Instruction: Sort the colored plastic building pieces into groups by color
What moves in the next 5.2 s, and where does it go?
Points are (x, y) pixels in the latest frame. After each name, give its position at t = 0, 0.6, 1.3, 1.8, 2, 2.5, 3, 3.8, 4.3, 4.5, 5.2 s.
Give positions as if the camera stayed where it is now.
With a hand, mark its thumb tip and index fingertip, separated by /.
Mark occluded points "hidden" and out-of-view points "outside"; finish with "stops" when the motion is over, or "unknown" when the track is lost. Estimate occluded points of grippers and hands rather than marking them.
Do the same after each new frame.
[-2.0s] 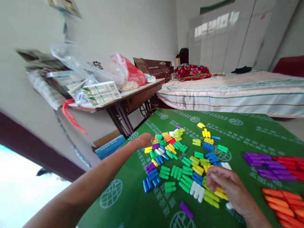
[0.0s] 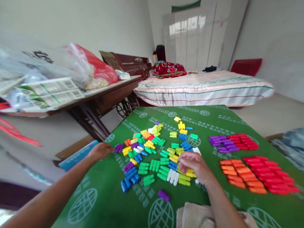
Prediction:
purple building piece: (119, 148) (121, 148) (147, 140) (171, 134) (205, 138) hidden hidden hidden hidden hidden hidden
right hand: (180, 160)/(178, 163) (180, 161)/(178, 165) (180, 160)/(178, 163) (178, 156)/(177, 160) (178, 157)/(177, 160) (175, 157)/(175, 158) (175, 159)/(177, 159) (176, 158)/(176, 161) (177, 162)/(176, 166) (177, 163)/(177, 167) (170, 163)/(175, 166)

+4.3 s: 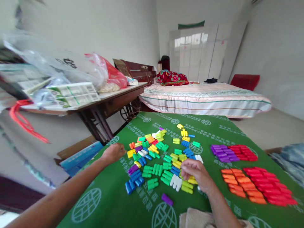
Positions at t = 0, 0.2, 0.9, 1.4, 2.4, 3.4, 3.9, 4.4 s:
purple building piece: (161, 129) (161, 129) (161, 129) (161, 129) (161, 129) (160, 131) (169, 128) (226, 143)
left hand: (124, 151)/(122, 154) (116, 157)/(115, 156) (118, 156)/(115, 154) (117, 156)/(116, 155) (118, 157)/(115, 155) (117, 157)/(115, 154) (118, 154)/(116, 154) (119, 151)/(117, 154)
right hand: (182, 166)/(181, 170) (182, 168)/(181, 172) (174, 168)/(178, 171) unknown

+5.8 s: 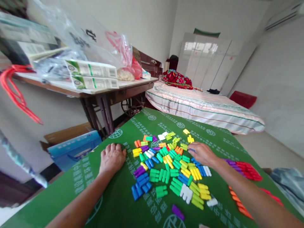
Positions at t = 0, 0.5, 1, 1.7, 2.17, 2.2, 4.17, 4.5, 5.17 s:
right hand: (190, 151)/(188, 154) (152, 143)/(155, 140) (163, 144)/(163, 145) (179, 161)/(180, 163) (178, 159)/(175, 160) (179, 158)/(176, 160) (229, 151)/(230, 153) (229, 155)/(228, 154) unknown

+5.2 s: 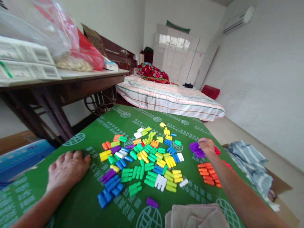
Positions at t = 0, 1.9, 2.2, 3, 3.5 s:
wide purple building piece: (108, 176) hidden (102, 184) (203, 148) (203, 149)

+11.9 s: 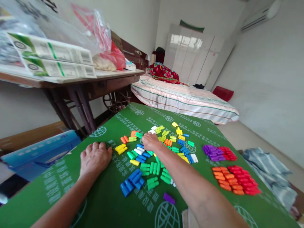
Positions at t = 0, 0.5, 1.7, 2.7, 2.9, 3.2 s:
purple building piece: (169, 142) (185, 137) hidden hidden hidden hidden
purple building piece: (169, 199) (169, 199) (169, 199) (166, 197) (169, 195) (206, 157)
right hand: (144, 145)/(143, 143) (186, 140)/(183, 141) (216, 145)/(211, 146) (168, 203)/(171, 201) (175, 199)/(174, 198) (207, 159)/(205, 161)

